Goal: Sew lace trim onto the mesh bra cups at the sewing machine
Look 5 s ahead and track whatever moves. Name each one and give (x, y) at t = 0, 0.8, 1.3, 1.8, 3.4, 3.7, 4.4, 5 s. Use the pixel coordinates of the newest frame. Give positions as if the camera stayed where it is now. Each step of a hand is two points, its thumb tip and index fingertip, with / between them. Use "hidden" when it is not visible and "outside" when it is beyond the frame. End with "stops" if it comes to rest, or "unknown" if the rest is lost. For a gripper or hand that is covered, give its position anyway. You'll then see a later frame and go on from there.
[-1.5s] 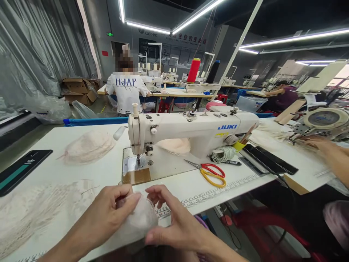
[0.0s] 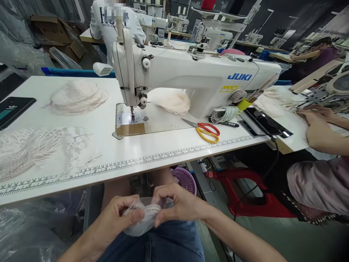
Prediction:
mesh bra cup with lace trim: (142, 217) (150, 214) (150, 219) (139, 196) (125, 124) (125, 124) (123, 114) (126, 117)
left hand: (149, 207)/(146, 221) (153, 207)/(153, 216) (157, 204)/(154, 215) (144, 186)/(138, 193) (129, 114)/(135, 115) unknown
right hand: (153, 230)/(155, 214) (153, 205)/(158, 211) (158, 204)/(153, 187) (151, 191)/(145, 192) (131, 127)/(134, 120) (131, 127)/(134, 120) (133, 130)/(135, 125) (133, 127)/(135, 123)

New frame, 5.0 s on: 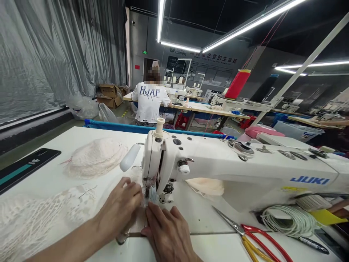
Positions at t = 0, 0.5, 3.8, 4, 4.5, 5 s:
right hand: (142, 226)/(146, 211) (149, 227)/(149, 223) unknown

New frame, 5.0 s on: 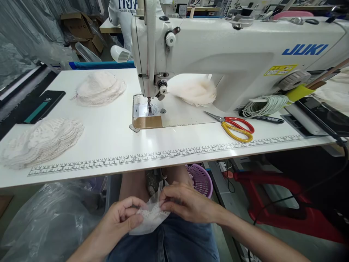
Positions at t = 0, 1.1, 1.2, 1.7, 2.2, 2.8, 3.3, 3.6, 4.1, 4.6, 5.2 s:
mesh bra cup with lace trim: (148, 217) (149, 220) (147, 219) (148, 218) (147, 221) (148, 224) (142, 230) (142, 230) (141, 195) (146, 212) (150, 217)
left hand: (147, 213)/(146, 214) (149, 219)/(144, 230) (148, 218)/(141, 230) (143, 228)/(144, 230) (139, 228)/(140, 231) (145, 227)/(140, 235) (139, 233)/(131, 242) (140, 230)/(129, 240) (135, 190)/(134, 197) (144, 211)/(139, 221) (145, 218)/(139, 230)
right hand: (161, 206)/(162, 209) (156, 227)/(155, 219) (156, 224)/(155, 218) (158, 220)/(157, 219) (158, 222)/(158, 220) (158, 229)/(157, 224) (159, 232)/(158, 227) (159, 222)/(158, 220) (139, 207)/(133, 205) (150, 211)/(150, 212) (151, 215)/(152, 214)

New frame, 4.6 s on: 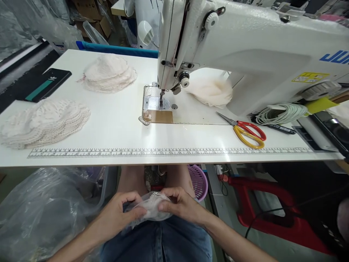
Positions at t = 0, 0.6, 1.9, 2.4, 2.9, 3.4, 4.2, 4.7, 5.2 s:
mesh bra cup with lace trim: (151, 207) (155, 213) (161, 213) (165, 209) (164, 210) (162, 211) stops
left hand: (149, 207)/(142, 215) (150, 214)/(143, 225) (153, 217)/(154, 224) (153, 220)/(159, 223) (152, 225)/(157, 223) (154, 228)/(157, 222) (155, 225)/(148, 228) (164, 217)/(154, 222) (163, 216)/(156, 225)
right hand: (156, 207)/(154, 208) (157, 212)/(156, 211) (165, 215)/(163, 210) (170, 206)/(169, 204) (173, 209)/(173, 205) (172, 212)/(171, 206) (166, 221)/(163, 213) (167, 226)/(163, 208) (172, 219)/(166, 214)

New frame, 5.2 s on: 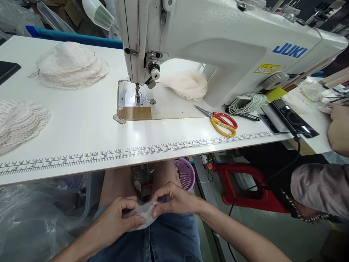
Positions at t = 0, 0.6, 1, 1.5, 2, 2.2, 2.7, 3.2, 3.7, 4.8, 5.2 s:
mesh bra cup with lace trim: (142, 215) (145, 213) (148, 212) (147, 214) (136, 220) (109, 237) (23, 175) (73, 67) stops
white lace piece: hidden hidden hidden hidden hidden hidden hidden hidden hidden (16, 127) outside
left hand: (147, 216)/(140, 226) (143, 222)/(138, 228) (137, 222)/(140, 227) (134, 226)/(136, 229) (122, 233)/(128, 233) (86, 242)/(88, 246) outside (53, 54)/(51, 51) (6, 112)/(17, 107) outside outside
right hand: (152, 219)/(149, 214) (153, 216)/(151, 212) (156, 208)/(155, 206) (155, 211)/(155, 208) (145, 215)/(145, 212) (114, 244)/(120, 231) (6, 105)/(32, 112) (82, 46)/(89, 46) (51, 93)/(45, 92) (17, 108)/(27, 118) outside

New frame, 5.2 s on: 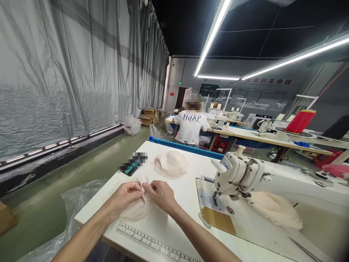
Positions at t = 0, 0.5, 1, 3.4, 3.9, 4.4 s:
white lace piece: (137, 196) (176, 233) (208, 228) (245, 224) stops
white lace piece: (145, 195) (183, 225) outside outside stops
left hand: (146, 191)/(141, 195) (157, 211)/(156, 208) (193, 200)/(191, 204) unknown
right hand: (145, 184)/(156, 195) (193, 208)/(195, 226) outside outside (306, 239)/(298, 237) (261, 200)/(260, 195)

